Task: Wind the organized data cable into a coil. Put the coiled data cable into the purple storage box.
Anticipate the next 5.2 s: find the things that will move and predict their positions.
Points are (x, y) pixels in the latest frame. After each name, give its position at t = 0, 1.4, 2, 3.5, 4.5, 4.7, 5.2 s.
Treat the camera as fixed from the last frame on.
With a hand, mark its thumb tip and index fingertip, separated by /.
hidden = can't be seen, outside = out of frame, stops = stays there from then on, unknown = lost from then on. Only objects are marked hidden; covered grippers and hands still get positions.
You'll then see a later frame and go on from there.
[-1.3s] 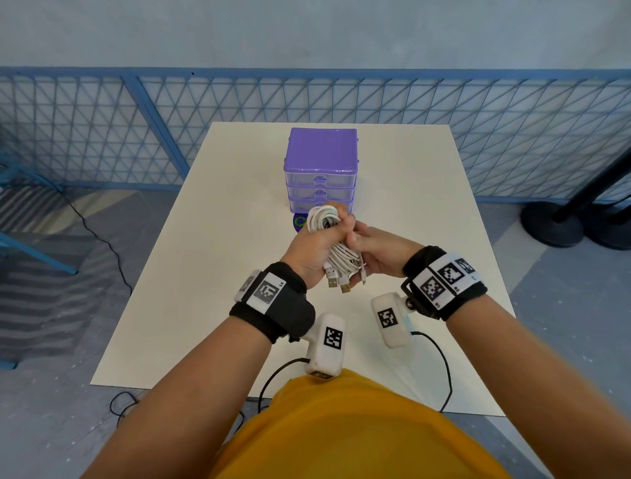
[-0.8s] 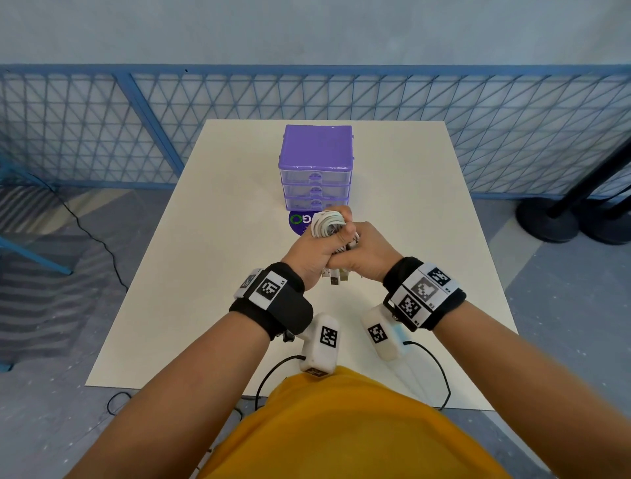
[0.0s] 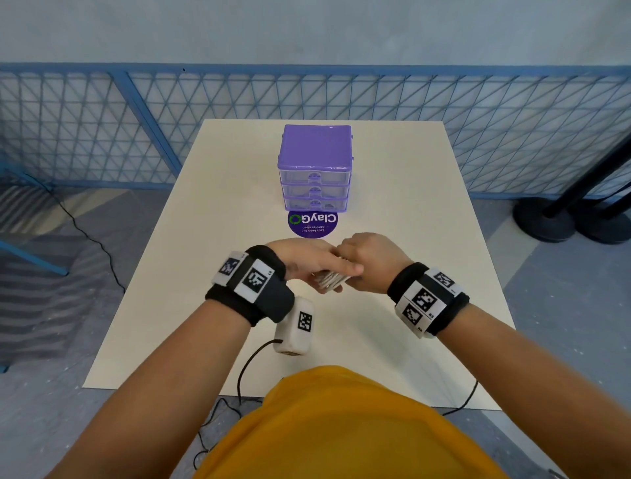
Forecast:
white coiled data cable: (330, 278) (290, 228) (286, 195) (296, 191) (322, 183) (322, 184) (317, 184)
left hand: (366, 272)/(357, 276) (297, 250)/(294, 243) (293, 207)/(290, 197) (304, 209)/(303, 201) (312, 192)/(308, 190) (311, 190)/(311, 185) (312, 196)/(307, 176)
right hand: (348, 284)/(346, 276) (326, 229)/(321, 194) (315, 190)/(314, 192) (341, 194)/(352, 193) (331, 169)/(333, 157) (323, 174)/(329, 163) (320, 173)/(328, 159)

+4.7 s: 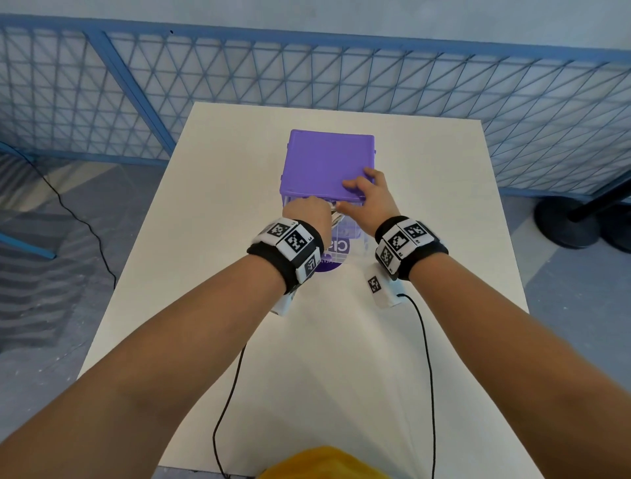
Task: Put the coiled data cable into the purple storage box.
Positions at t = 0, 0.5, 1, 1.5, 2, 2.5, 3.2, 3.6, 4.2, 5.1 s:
white coiled data cable: (334, 215) (327, 214) (327, 216) (330, 218) (331, 221) (328, 217) (328, 214) (329, 211) (321, 209) hidden
translucent purple plastic drawer: (335, 228) (335, 228) (335, 228) (335, 228) (335, 228) (335, 228) (327, 221) (326, 219) (322, 216) (325, 203)
left hand: (320, 225)/(320, 217) (321, 231)/(315, 203) (321, 231)/(316, 206) (328, 207)/(315, 200) (320, 206)/(314, 209) (331, 228)/(327, 214) (338, 238)/(318, 208) (333, 230)/(324, 205) (331, 228)/(332, 241) (333, 212)/(331, 220)
right hand: (336, 205)/(344, 188) (333, 203)/(343, 183) (329, 203)/(345, 177) (334, 202)/(345, 178) (333, 203)/(345, 179) (334, 202)/(345, 179) (344, 196)/(345, 179) (352, 192)/(343, 179) (366, 184)/(373, 164) (373, 189)/(385, 172)

